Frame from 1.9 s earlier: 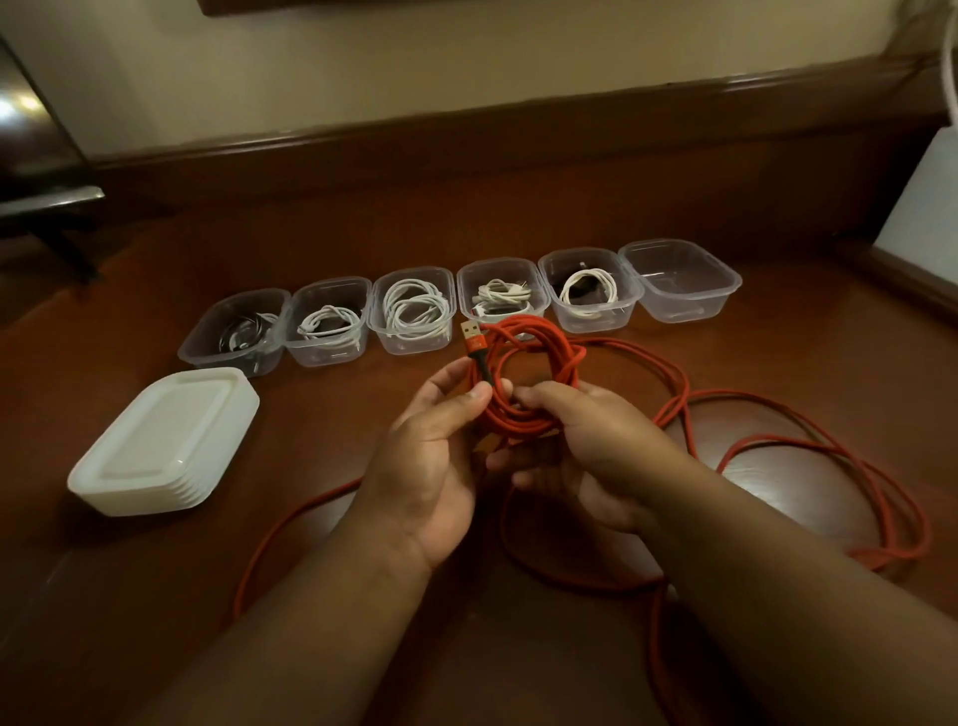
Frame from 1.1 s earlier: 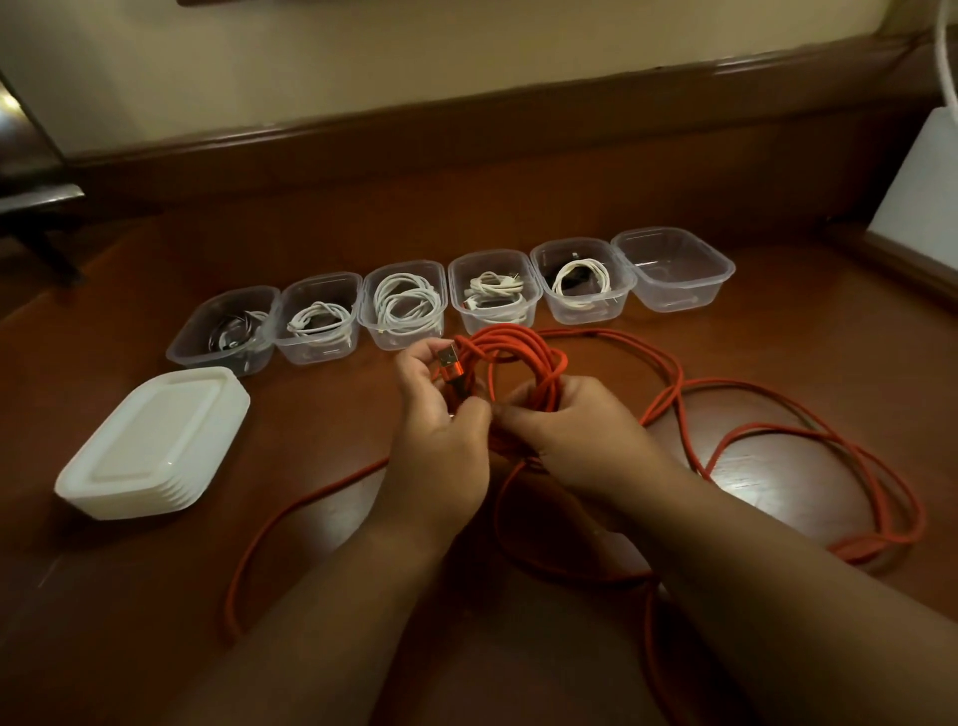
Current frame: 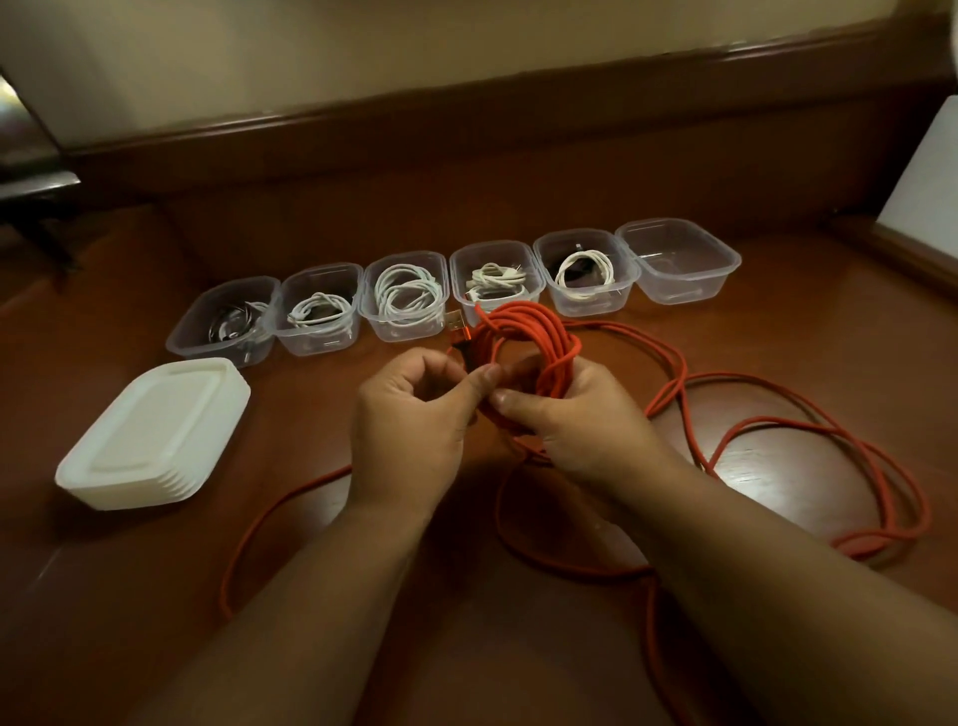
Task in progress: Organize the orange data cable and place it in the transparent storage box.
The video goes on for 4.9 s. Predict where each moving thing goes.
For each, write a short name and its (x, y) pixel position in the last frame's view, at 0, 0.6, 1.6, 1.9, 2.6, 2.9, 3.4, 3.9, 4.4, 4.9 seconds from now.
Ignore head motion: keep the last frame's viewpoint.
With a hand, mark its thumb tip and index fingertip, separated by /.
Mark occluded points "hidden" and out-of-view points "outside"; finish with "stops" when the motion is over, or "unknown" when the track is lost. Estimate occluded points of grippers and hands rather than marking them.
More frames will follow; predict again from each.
orange USB cable: (521, 353) (527, 351) (490, 365) (518, 351) (550, 367) (544, 360) (523, 371) (551, 350) (547, 356) (533, 339)
left hand: (490, 364)/(468, 386) (497, 376)/(484, 379) (499, 379)/(480, 401) (511, 397)/(508, 407) (482, 360)/(470, 413) (467, 353)/(497, 380) (461, 353)/(476, 363) (469, 353)/(499, 356) (468, 353)/(493, 350) (460, 342)/(478, 347)
right hand: (491, 396)/(485, 383) (496, 406)/(486, 395) (496, 402)/(495, 380) (530, 374)/(532, 357) (536, 346)/(538, 357) (543, 328)/(554, 354) (499, 399)/(482, 372) (535, 358)/(534, 340) (537, 363)/(542, 349) (565, 312)/(505, 309)

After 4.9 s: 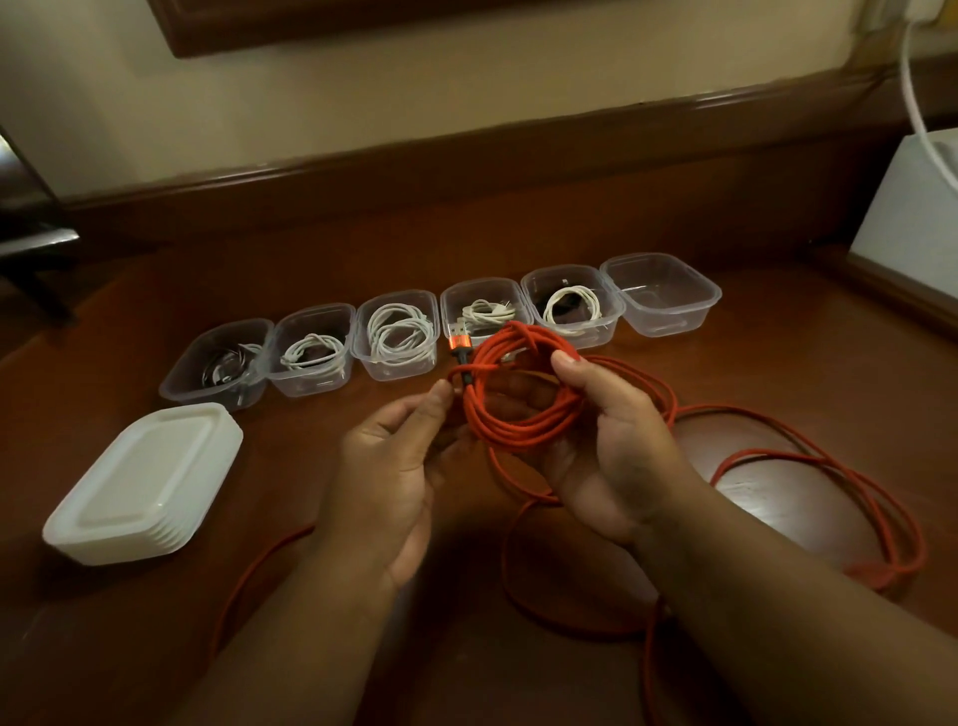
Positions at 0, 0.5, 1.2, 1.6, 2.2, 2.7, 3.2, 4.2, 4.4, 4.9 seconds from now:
orange USB cable: (519, 385) (495, 389) (485, 411) (484, 423) (500, 428) (541, 431) (519, 453) (498, 492) stops
left hand: (448, 391)/(466, 394) (484, 414)/(476, 398) (482, 439)/(476, 391) (469, 457)/(488, 419) (492, 479)/(501, 415) (504, 429)/(516, 425) (483, 411)/(504, 400) (472, 412)/(492, 423) (466, 415)/(489, 433) (464, 414)/(483, 444)
right hand: (548, 359)/(492, 354) (523, 360)/(502, 373) (490, 400)/(503, 396) (491, 398)/(506, 401) (517, 387)/(510, 410) (523, 383)/(511, 401) (509, 402)/(509, 411) (500, 432)/(501, 442) (502, 422)/(498, 429) (507, 408)/(503, 414)

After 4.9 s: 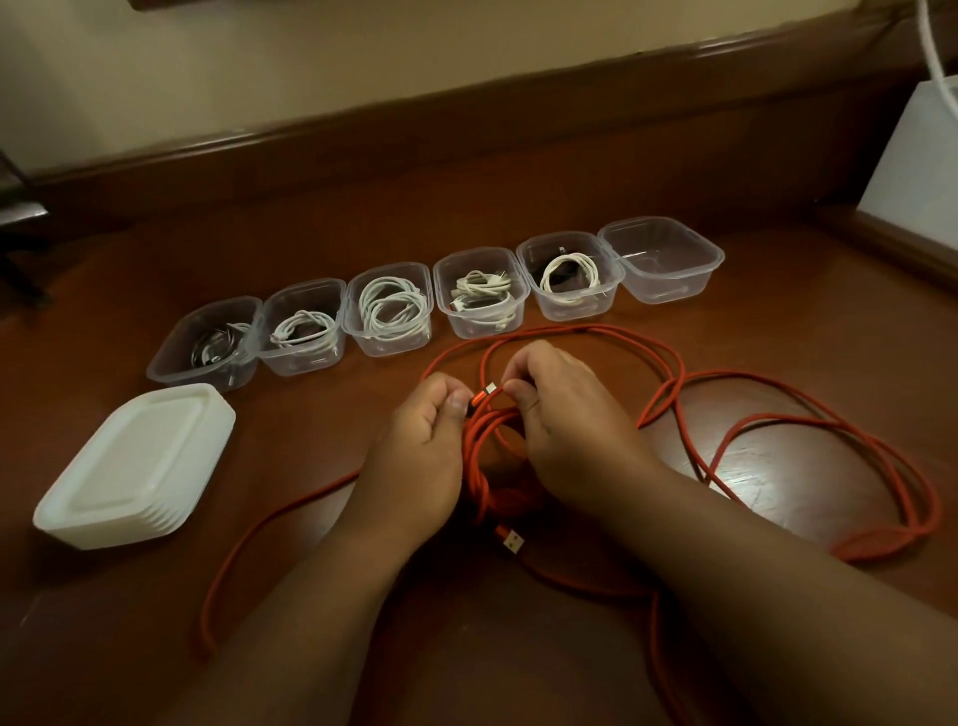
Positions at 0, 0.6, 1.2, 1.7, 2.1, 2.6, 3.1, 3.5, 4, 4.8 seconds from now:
orange USB cable: (494, 461) (498, 456) (524, 467) (522, 471) (469, 445) (480, 372) (671, 262) (652, 232) (644, 239) (656, 251)
left hand: (460, 386)/(480, 416) (504, 396)/(500, 408) (501, 411)/(519, 386) (499, 400)/(511, 379) (445, 385)/(454, 349) (449, 324)/(461, 274) (611, 279)/(595, 239) (664, 358)/(641, 314) (648, 356)/(631, 319) (635, 346)/(626, 319)
right hand: (504, 378)/(500, 384) (492, 379)/(488, 385) (511, 400)/(507, 399) (508, 400)/(491, 409) (472, 408)/(447, 396) (506, 358)/(498, 363) (675, 248)/(662, 260) (660, 248)/(662, 231) (647, 254)/(658, 249) (699, 260)/(692, 235)

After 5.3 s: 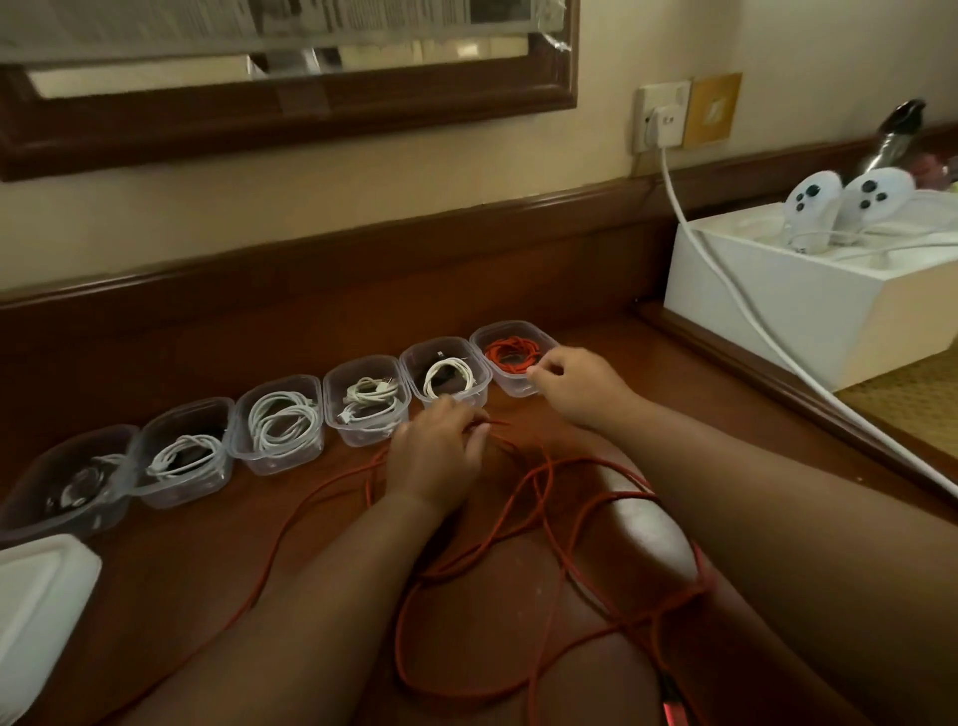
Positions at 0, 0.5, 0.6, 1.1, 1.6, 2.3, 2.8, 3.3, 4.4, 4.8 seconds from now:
orange USB cable: (539, 524) (526, 514) (522, 530) (399, 541) (551, 578) (391, 508) outside (536, 648) (424, 623) (461, 566)
left hand: (488, 423)/(486, 416) (388, 344)/(391, 356) (336, 338)/(334, 351) (94, 362)/(76, 228) (384, 688)/(518, 672) (24, 478)/(141, 551) unknown
right hand: (529, 368)/(534, 385) (469, 484)/(469, 490) (453, 558)/(442, 558) outside unknown

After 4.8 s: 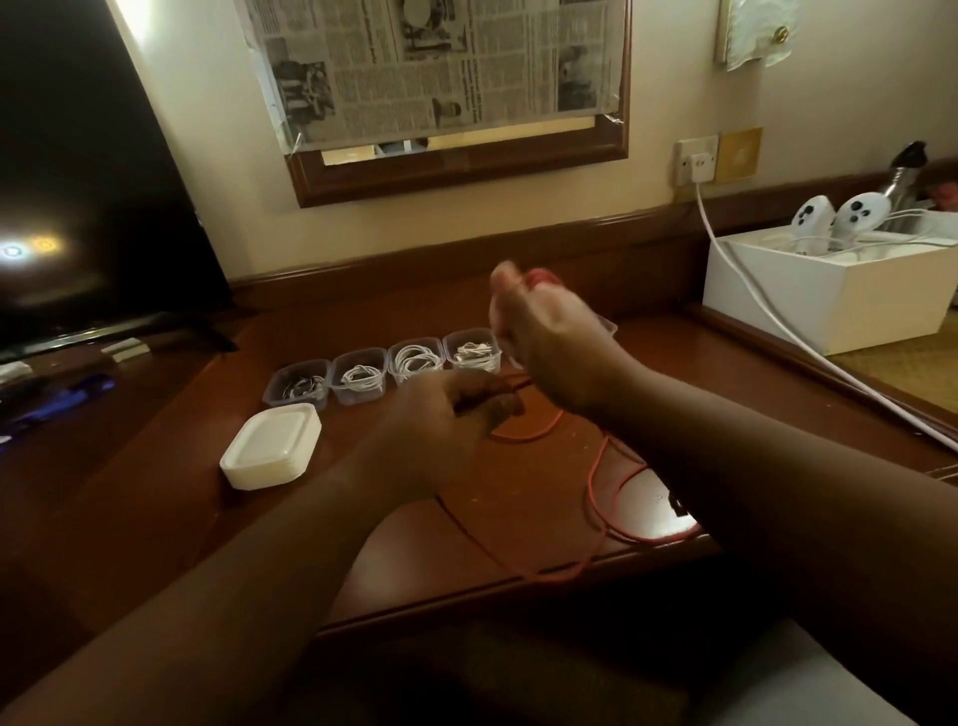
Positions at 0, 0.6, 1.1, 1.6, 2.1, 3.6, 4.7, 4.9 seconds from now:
orange USB cable: (539, 419) (546, 268) (540, 263) (494, 330) (509, 304) (517, 310) (483, 374) (501, 350)
left hand: (512, 395)/(527, 395) (509, 368)/(522, 375) (501, 350)/(525, 364) (454, 315)/(465, 358) (494, 358)/(485, 384) (482, 336)/(503, 363) (475, 360)/(465, 376) (451, 333)/(463, 357)
right hand: (496, 257)/(508, 343) (475, 263)/(499, 327) (578, 181)/(486, 268) (512, 230)/(498, 350) (433, 307)/(500, 377) (544, 192)/(500, 296) (440, 295)/(481, 396) (531, 217)/(453, 311)

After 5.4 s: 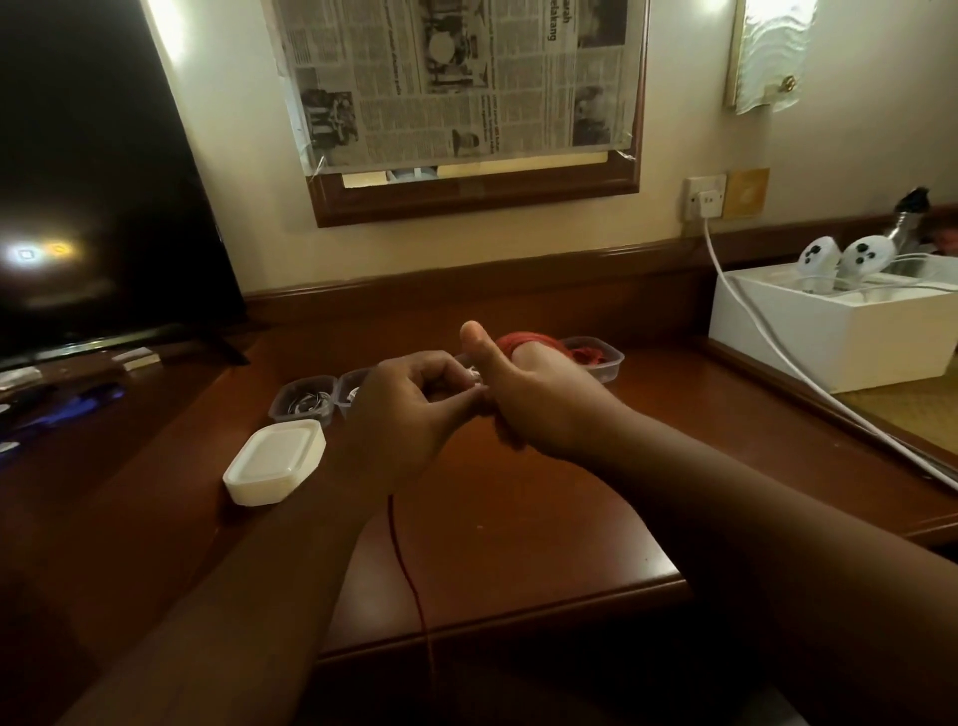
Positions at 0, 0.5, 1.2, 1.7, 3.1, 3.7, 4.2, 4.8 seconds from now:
orange USB cable: (527, 346) (522, 312) (536, 292) (510, 363) (498, 380) (494, 394) (538, 387) (529, 394)
left hand: (498, 390)/(483, 395) (507, 379)/(519, 390) (517, 367)/(535, 402) (492, 328)/(483, 338) (474, 332)/(504, 358) (453, 369)/(490, 400) (483, 373)/(493, 375) (495, 385)/(504, 371)
right hand: (463, 325)/(493, 416) (547, 229)/(480, 318) (627, 193)/(511, 259) (487, 279)/(506, 390) (506, 356)/(479, 368) (501, 363)/(494, 370) (536, 357)/(545, 365) (531, 363)/(547, 373)

